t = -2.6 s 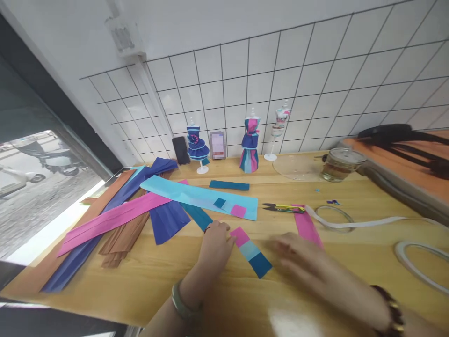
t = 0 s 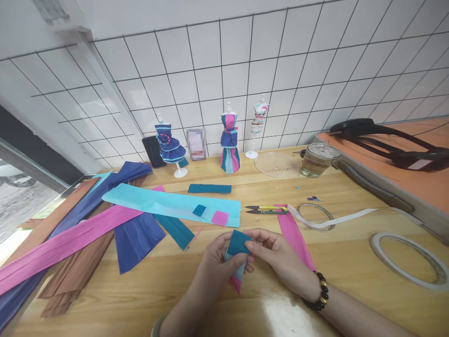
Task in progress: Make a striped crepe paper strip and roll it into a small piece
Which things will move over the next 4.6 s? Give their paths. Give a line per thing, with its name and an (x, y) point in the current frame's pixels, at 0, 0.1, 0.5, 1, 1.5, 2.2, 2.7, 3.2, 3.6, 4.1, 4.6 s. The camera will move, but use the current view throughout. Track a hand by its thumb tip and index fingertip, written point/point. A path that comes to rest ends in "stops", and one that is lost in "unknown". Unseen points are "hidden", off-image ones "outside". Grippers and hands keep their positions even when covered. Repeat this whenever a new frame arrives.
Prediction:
teal, light blue and pink striped paper strip: (238, 261) (239, 263) (245, 271) (239, 270) stops
left hand: (250, 256)/(244, 241) (251, 257)/(241, 238) (251, 260)/(249, 246) (241, 244)/(240, 250) (238, 246)/(239, 241) (237, 248)/(238, 249) (240, 253)/(240, 246) (241, 253)/(239, 246) (239, 252)/(238, 246) (240, 253)/(237, 245) (239, 254)/(240, 251)
right hand: (247, 243)/(240, 237) (248, 240)/(243, 241) (249, 239)/(245, 239) (246, 246)/(242, 238) (249, 247)/(244, 248) (249, 248)/(243, 250) (246, 253)/(243, 246) (246, 250)/(240, 246) (247, 252)/(242, 249) (246, 251)/(239, 248) (247, 253)/(240, 253)

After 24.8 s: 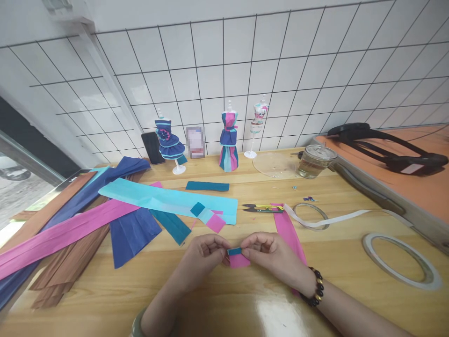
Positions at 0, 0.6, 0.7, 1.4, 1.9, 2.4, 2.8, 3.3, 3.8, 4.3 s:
left hand: (228, 252)/(231, 249) (235, 254)/(236, 257) (234, 254)/(236, 256) (231, 250)/(235, 250) (236, 252)/(234, 249) (233, 248)/(234, 249) (238, 251)/(235, 248) (235, 250)/(232, 248) (232, 250)/(233, 248) (236, 251)/(232, 251)

